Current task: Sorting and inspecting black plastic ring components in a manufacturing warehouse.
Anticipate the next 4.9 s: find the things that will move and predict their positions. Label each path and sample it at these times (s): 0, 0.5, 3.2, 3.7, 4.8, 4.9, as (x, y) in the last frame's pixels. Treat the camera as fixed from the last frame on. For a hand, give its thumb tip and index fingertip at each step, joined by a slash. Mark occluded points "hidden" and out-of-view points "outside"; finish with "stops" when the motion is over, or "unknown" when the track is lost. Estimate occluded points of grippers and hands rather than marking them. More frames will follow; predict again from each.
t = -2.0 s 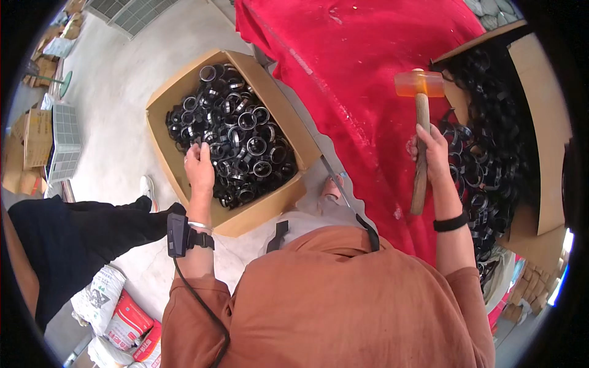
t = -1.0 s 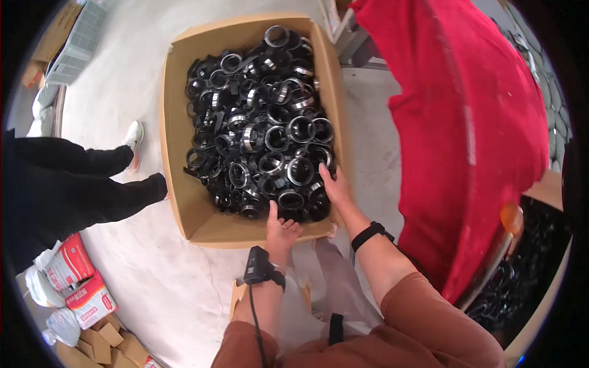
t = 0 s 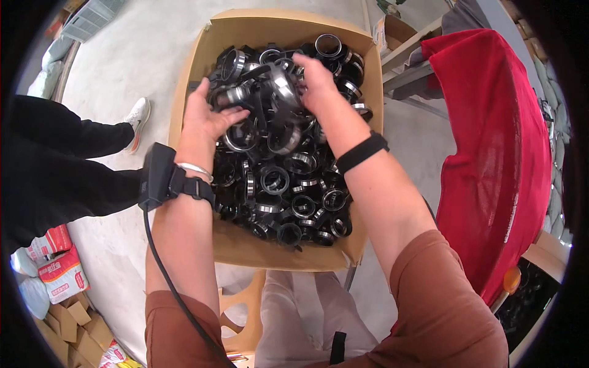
bunch of black rings with metal bands: (262, 97) (276, 99) hidden hidden hidden hidden
left hand: (210, 80)/(222, 97) (285, 171)/(252, 143) unknown
right hand: (295, 58)/(294, 71) (317, 153)/(354, 143) unknown

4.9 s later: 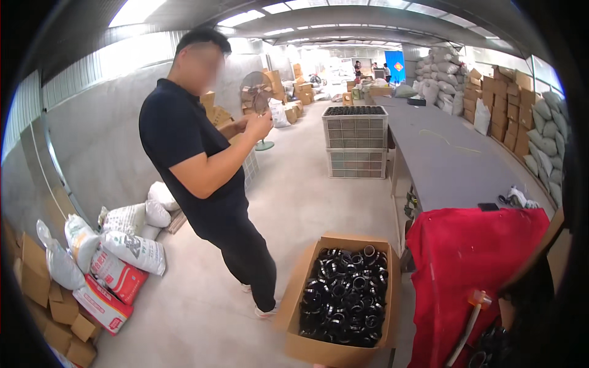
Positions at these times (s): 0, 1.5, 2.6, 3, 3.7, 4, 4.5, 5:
black plastic ring with tab: hidden (494, 324) (477, 328) (472, 328) (483, 318) (488, 314) (488, 313) (484, 316)
left hand: (319, 352)/(316, 354) (480, 318)/(481, 314) (479, 325)/(481, 324) (473, 321)/(474, 324) (443, 326)/(442, 322) (451, 324)/(451, 319) stops
right hand: outside (499, 322)/(500, 322) (487, 330)/(494, 320) (482, 330)/(489, 319) (487, 318)/(492, 313) (494, 311)/(498, 307) stops

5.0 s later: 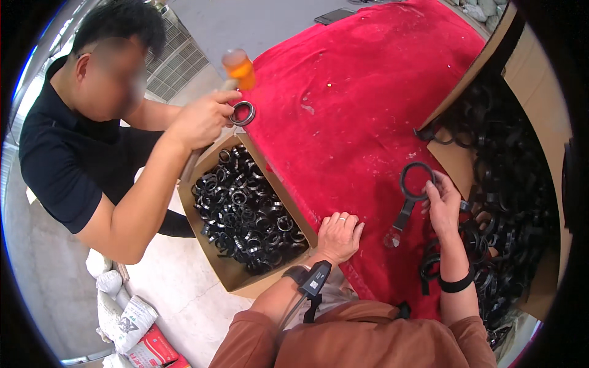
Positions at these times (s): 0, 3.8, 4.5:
black plastic ring with tab: (416, 184) (411, 199) (411, 199)
left hand: (360, 226)/(356, 223) (242, 365)/(248, 361) (283, 292)/(281, 291)

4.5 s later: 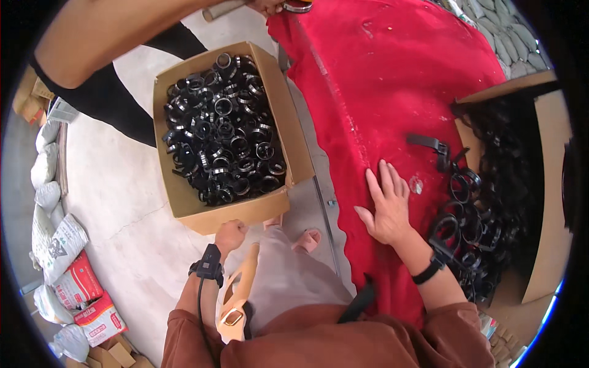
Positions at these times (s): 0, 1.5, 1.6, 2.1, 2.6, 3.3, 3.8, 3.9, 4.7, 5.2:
black tabbed ring with metal band: hidden (274, 212) (283, 221) (301, 194) (298, 166) (343, 128) (367, 132) (370, 133) (356, 141) (329, 137)
left hand: (247, 228)/(243, 227) (243, 221)/(248, 200) (247, 225)/(253, 207) (250, 164)/(272, 177) (249, 131)/(266, 151) (311, 91)/(323, 105) (348, 99)/(359, 108) (348, 104)/(361, 106) (340, 124)/(353, 127) (309, 123)/(323, 122)
right hand: (361, 208)/(370, 173) (299, 201)/(287, 179) (308, 210)/(296, 189) (339, 175)/(324, 174) (341, 143)/(325, 149) (385, 121)/(372, 124) (387, 141)/(384, 130) (389, 141)/(388, 124) (371, 125)/(366, 118) (344, 117)/(339, 114)

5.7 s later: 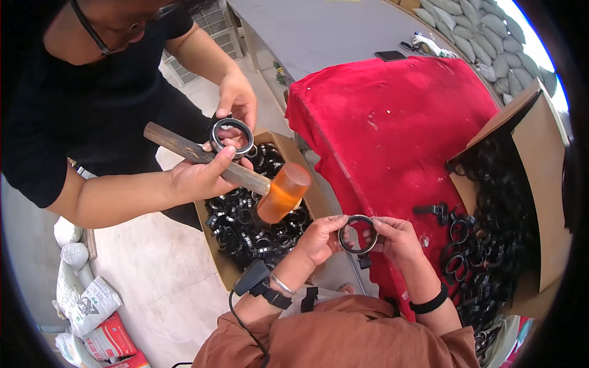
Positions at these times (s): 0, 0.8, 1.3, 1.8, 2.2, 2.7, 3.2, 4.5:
black tabbed ring with metal band: (358, 235) (370, 224) (373, 227) (378, 237) (390, 241) (402, 237) (378, 192) (405, 200)
left hand: (343, 217)/(351, 222) (353, 207)/(362, 211) (357, 214)/(366, 215) (362, 213)/(374, 220) (380, 220)/(388, 228) (402, 254)/(405, 253) (371, 219)/(369, 204) (390, 218)/(386, 209)
right hand: (377, 221)/(367, 221) (380, 221)/(381, 206) (378, 238)/(371, 219) (397, 237)/(395, 222) (408, 242)/(407, 228) (415, 237)/(413, 229) (411, 282)/(421, 264) (407, 290)/(418, 272)

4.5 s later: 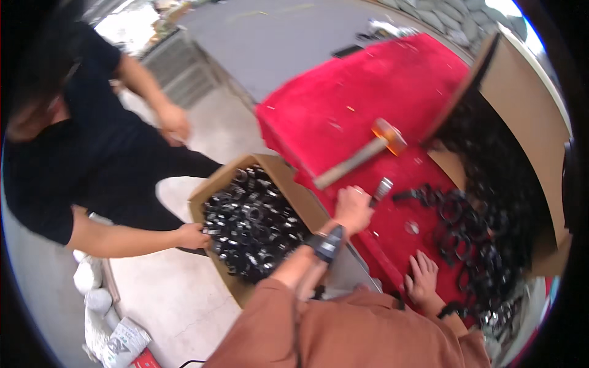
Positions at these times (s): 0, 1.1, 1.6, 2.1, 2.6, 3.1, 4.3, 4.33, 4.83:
orange-headed mallet with wooden handle: (363, 155) (363, 155) (363, 155) (347, 146) (348, 103) (368, 112) stops
left hand: (371, 212)/(365, 204) (313, 234)/(301, 212) (420, 234)/(425, 193) (333, 172)/(319, 161) (346, 113)/(332, 106) (434, 267)/(463, 241) (435, 270)/(450, 257) (438, 275)/(453, 263) (453, 300)/(456, 299)
right hand: (407, 279)/(413, 259) (404, 278)/(414, 260) (455, 311)/(474, 300) (457, 309)/(473, 297) (453, 311)/(471, 303) (489, 299)/(498, 307) (484, 307)/(483, 311) (486, 305)/(484, 308) (484, 309)/(482, 310)

